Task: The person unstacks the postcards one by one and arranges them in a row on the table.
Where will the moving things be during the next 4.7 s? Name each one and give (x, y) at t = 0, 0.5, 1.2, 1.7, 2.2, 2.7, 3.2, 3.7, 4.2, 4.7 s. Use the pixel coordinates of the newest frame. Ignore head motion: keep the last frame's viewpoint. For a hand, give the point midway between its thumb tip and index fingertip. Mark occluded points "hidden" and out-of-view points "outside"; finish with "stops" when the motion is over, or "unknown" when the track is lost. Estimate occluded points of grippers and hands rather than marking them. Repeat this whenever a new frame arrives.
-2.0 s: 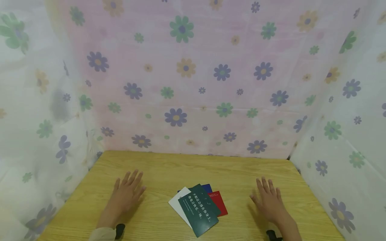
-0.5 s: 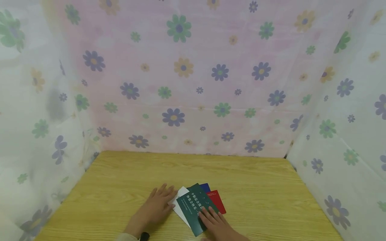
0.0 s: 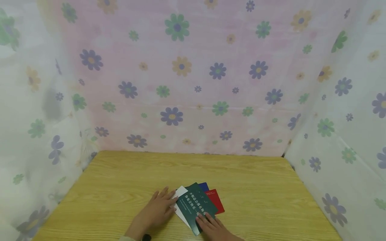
dark green postcard with two lines of text: (198, 209) (198, 206) (198, 204) (199, 203) (198, 202) (199, 203) (197, 201) (197, 199) (197, 197) (197, 193)
left hand: (173, 204) (173, 210) (178, 205) (179, 199) (179, 199) (179, 200) (176, 200) (176, 197) (175, 195) (176, 192)
right hand: (192, 232) (198, 222) (211, 202) (210, 203) (209, 203) (210, 204) (210, 201) (210, 201) (210, 199) (210, 194)

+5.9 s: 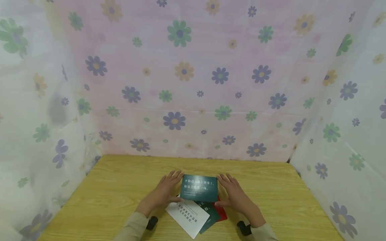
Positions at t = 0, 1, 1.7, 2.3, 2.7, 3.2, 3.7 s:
dark green postcard with two lines of text: (199, 188) (197, 177) (198, 171) stops
left hand: (179, 186) (179, 176) (180, 171) (181, 166) (181, 168) (181, 168) (181, 179)
right hand: (212, 189) (209, 179) (208, 172) (208, 168) (208, 170) (208, 169) (204, 181)

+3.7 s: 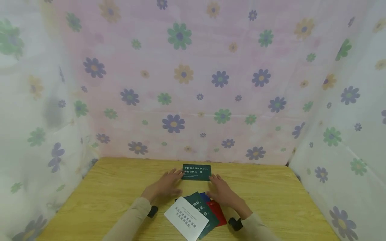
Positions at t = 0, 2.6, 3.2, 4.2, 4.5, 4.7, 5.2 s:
left hand: (179, 182) (168, 221) (169, 221) (166, 221) (166, 219) (166, 220) (169, 217)
right hand: (204, 185) (200, 234) (200, 232) (199, 227) (201, 226) (201, 225) (204, 222)

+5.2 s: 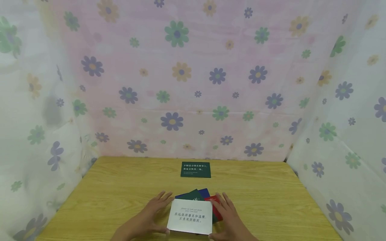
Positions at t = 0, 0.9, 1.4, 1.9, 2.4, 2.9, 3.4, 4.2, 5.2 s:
white postcard: (191, 216) (208, 203) (213, 197) (218, 188) (220, 182) (223, 175) (225, 171) stops
left hand: (169, 214) (188, 201) (193, 196) (198, 187) (203, 180) (207, 174) (209, 171) unknown
right hand: (204, 217) (222, 207) (226, 200) (229, 190) (231, 184) (233, 178) (234, 174) stops

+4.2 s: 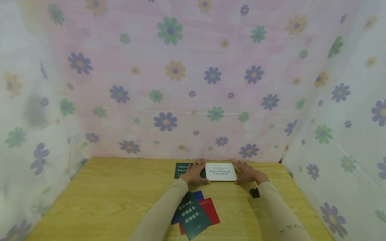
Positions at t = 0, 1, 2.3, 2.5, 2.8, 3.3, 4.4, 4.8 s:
dark green postcard with three lines of text: (191, 215) (191, 215) (191, 215) (191, 215) (191, 215) (190, 217) (185, 226) (185, 226)
right hand: (230, 172) (229, 172) (214, 194) (205, 207) (193, 229) (190, 239) (193, 235) (201, 228)

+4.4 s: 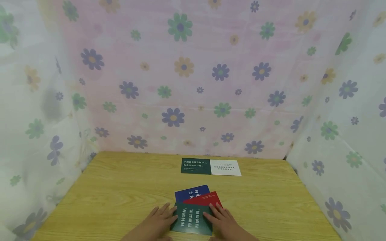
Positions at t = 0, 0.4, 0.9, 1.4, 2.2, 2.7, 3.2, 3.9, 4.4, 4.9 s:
dark green postcard with three lines of text: (192, 218) (192, 218) (192, 219) (192, 220) (191, 219) (189, 213) (185, 206) (178, 201) (173, 194) (169, 187)
left hand: (173, 230) (171, 217) (173, 218) (173, 218) (173, 216) (168, 211) (164, 204) (158, 200) (154, 193) (149, 186)
right hand: (200, 227) (208, 221) (205, 220) (205, 221) (203, 222) (201, 214) (199, 207) (192, 202) (188, 196) (182, 187)

